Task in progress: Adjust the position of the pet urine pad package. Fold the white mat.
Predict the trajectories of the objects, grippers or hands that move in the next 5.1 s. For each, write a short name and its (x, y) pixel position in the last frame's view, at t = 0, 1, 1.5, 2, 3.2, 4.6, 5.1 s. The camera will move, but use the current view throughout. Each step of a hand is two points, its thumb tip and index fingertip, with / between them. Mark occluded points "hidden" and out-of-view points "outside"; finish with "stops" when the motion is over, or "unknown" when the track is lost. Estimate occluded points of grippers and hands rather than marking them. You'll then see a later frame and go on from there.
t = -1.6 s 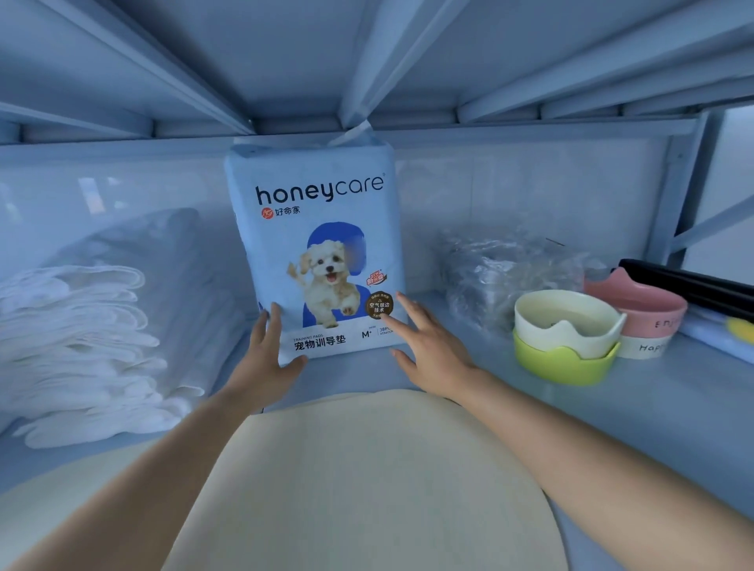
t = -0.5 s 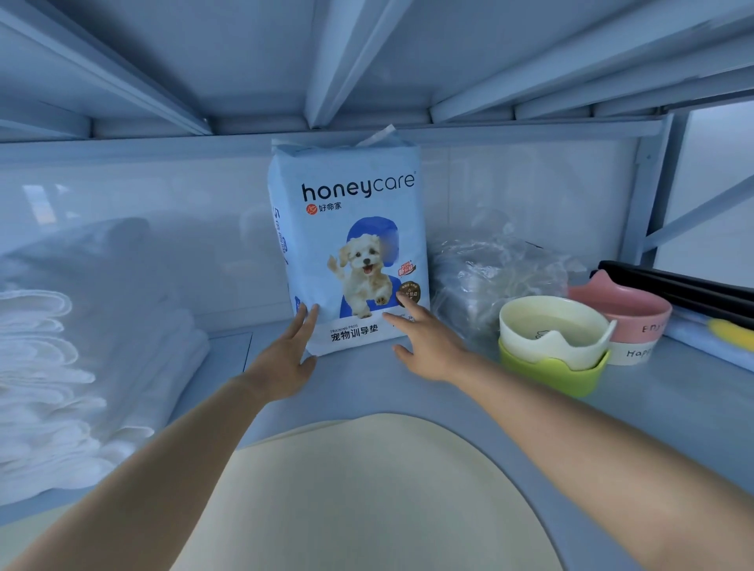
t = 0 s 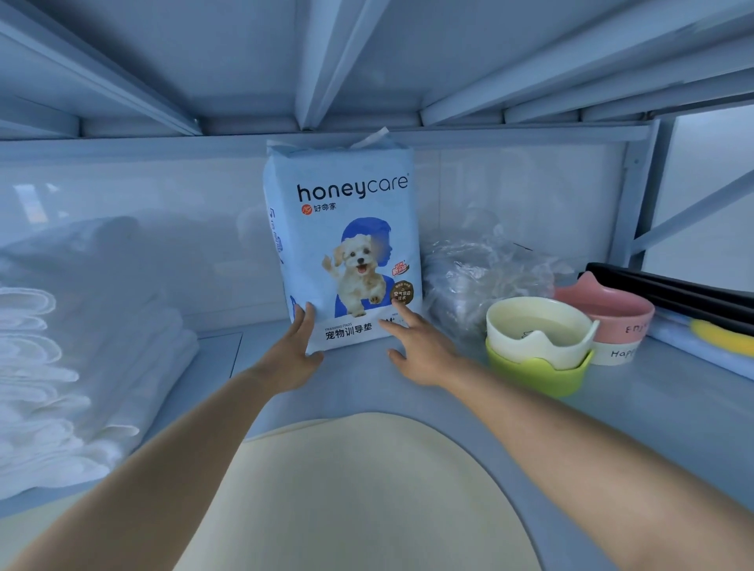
white oval mat: (342, 509) (342, 509) (342, 509) (342, 509) outside outside outside
left hand: (322, 350)/(311, 300) (331, 355)/(338, 323) (335, 351)/(337, 320) (334, 367)/(334, 345) (287, 450)/(287, 421) (133, 499)/(141, 478) (102, 503)/(139, 458)
right hand: (387, 347)/(379, 314) (387, 343)/(381, 323) (388, 341)/(386, 320) (381, 353)/(375, 327) (360, 435)/(345, 403) (257, 457)/(261, 440) (237, 458)/(245, 437)

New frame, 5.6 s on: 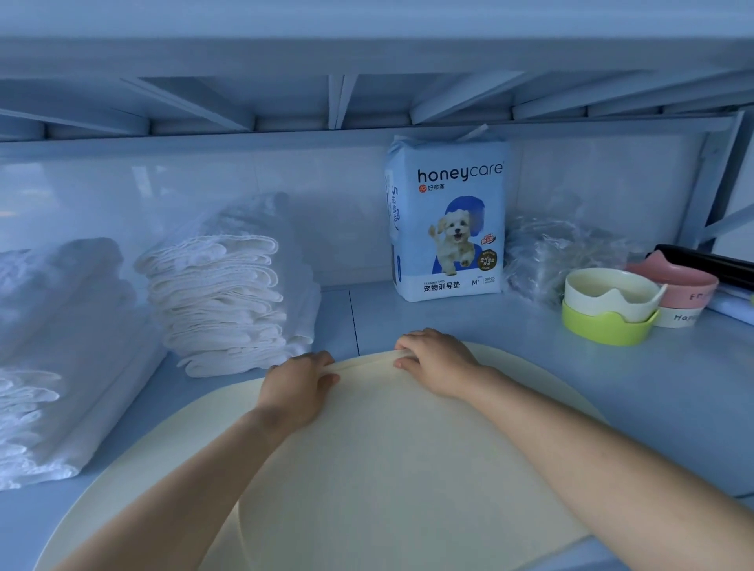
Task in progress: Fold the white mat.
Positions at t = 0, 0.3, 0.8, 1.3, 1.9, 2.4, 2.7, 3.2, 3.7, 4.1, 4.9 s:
white oval mat: (359, 459) (383, 443) (431, 430) (423, 436) (419, 435) (423, 431) (420, 427) (429, 421) (434, 419) (437, 422) (426, 430)
left hand: (333, 367)/(331, 368) (364, 351)/(359, 352) (408, 335)/(410, 325) (401, 349)/(399, 340) (393, 346)/(383, 343) (389, 342)/(375, 339) (379, 356)/(372, 331) (369, 378)/(335, 369) (372, 391)/(359, 371) (367, 396)/(357, 374) (273, 409)/(278, 398)
right hand: (394, 355)/(398, 348) (423, 337)/(424, 334) (471, 328)/(468, 323) (477, 342)/(473, 329) (485, 337)/(486, 337) (475, 315)/(475, 317) (467, 330)/(464, 322) (461, 356)/(453, 347) (456, 381)/(458, 389) (446, 394)/(435, 380) (376, 408)/(372, 389)

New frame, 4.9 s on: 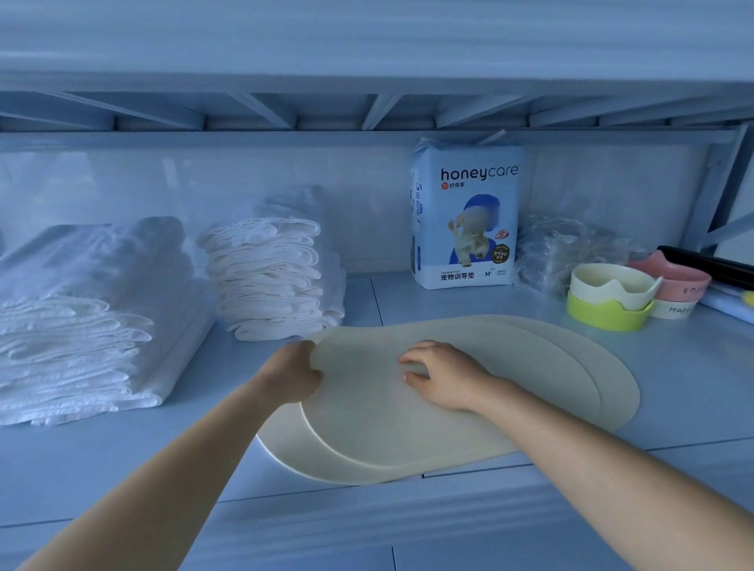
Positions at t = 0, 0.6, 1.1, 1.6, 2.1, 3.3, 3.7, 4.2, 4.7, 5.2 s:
white oval mat: (442, 394) (432, 397) (431, 399) (441, 398) (460, 397) (484, 392) (494, 388) (476, 391) (491, 387) (500, 389)
left hand: (314, 367)/(316, 360) (403, 347)/(406, 333) (413, 328)/(408, 330) (422, 321)/(415, 320) (451, 319)/(447, 311) (409, 360)/(406, 340) (341, 372)/(342, 353) (315, 375)/(311, 336) (327, 364)/(331, 337) (332, 340)/(353, 339)
right hand: (402, 370)/(397, 356) (471, 355)/(465, 344) (498, 332)/(501, 320) (500, 323)/(507, 308) (541, 311)/(529, 303) (441, 364)/(434, 334) (375, 380)/(369, 353) (390, 374)/(389, 354) (357, 363)/(338, 344) (399, 345)/(389, 348)

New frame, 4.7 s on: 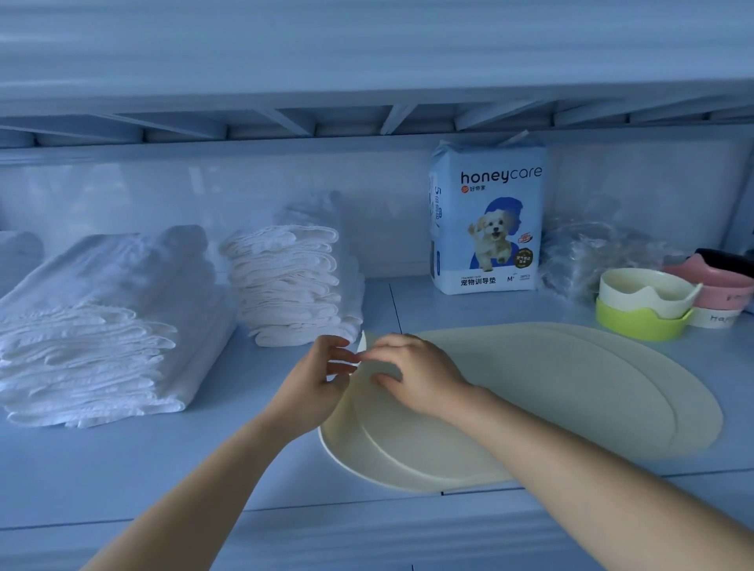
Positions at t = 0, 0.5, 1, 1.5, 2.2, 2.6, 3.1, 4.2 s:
white oval mat: (512, 400) (523, 401) (541, 398) (555, 396) (565, 394) (574, 391) (569, 390) (500, 371)
left hand: (344, 373)/(348, 346) (349, 350)/(370, 349) (512, 392)/(519, 369) (516, 358)/(535, 342) (567, 370)/(548, 340) (557, 349)/(555, 333) (524, 360)/(485, 352) (467, 331)/(457, 302)
right hand: (373, 373)/(355, 353) (416, 354)/(406, 357) (573, 354)/(555, 351) (557, 368)/(556, 350) (609, 350)/(601, 339) (596, 362)/(574, 339) (569, 364)/(546, 344) (483, 320)/(465, 290)

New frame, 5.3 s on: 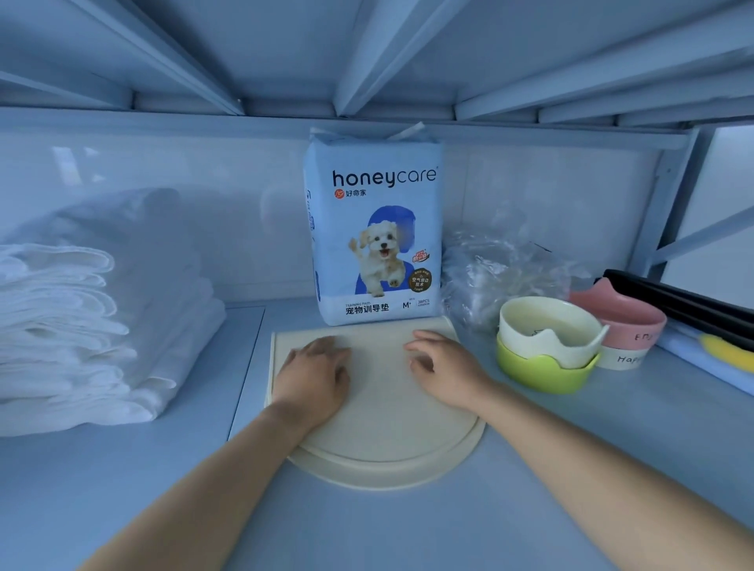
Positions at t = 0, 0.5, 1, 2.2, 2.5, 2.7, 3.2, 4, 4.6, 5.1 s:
white oval mat: (377, 394) (391, 401) (420, 408) (384, 399) (378, 404) (377, 404) (387, 363) (380, 371) (380, 370) (396, 375)
left hand: (341, 365)/(352, 344) (361, 402)/(360, 384) (411, 501)/(395, 414) (312, 357)/(318, 340) (328, 362)/(332, 314) (327, 361)/(325, 332) (337, 323)/(331, 307) (360, 365)/(357, 336) (355, 377)/(360, 364) (358, 401)/(349, 375)
right hand: (412, 356)/(404, 341) (424, 401)/(415, 396) (426, 434)/(412, 397) (387, 343)/(382, 311) (382, 336)/(384, 309) (383, 349)/(390, 316) (387, 311)/(400, 295) (388, 350)/(396, 319) (402, 385)/(399, 360) (412, 390)/(409, 375)

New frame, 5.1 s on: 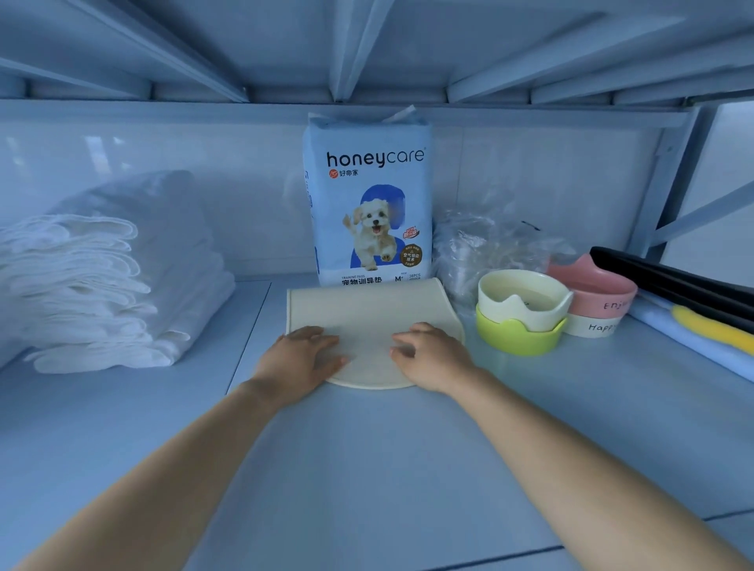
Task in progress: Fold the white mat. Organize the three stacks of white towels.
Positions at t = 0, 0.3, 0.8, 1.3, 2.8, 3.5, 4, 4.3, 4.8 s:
white oval mat: (372, 330) (386, 335) (372, 349) hidden hidden hidden hidden hidden hidden
left hand: (343, 355)/(338, 335) (298, 379)/(298, 359) outside outside outside outside outside outside outside
right hand: (392, 348)/(392, 337) (354, 358)/(355, 341) (78, 465)/(76, 430) outside outside outside outside outside outside

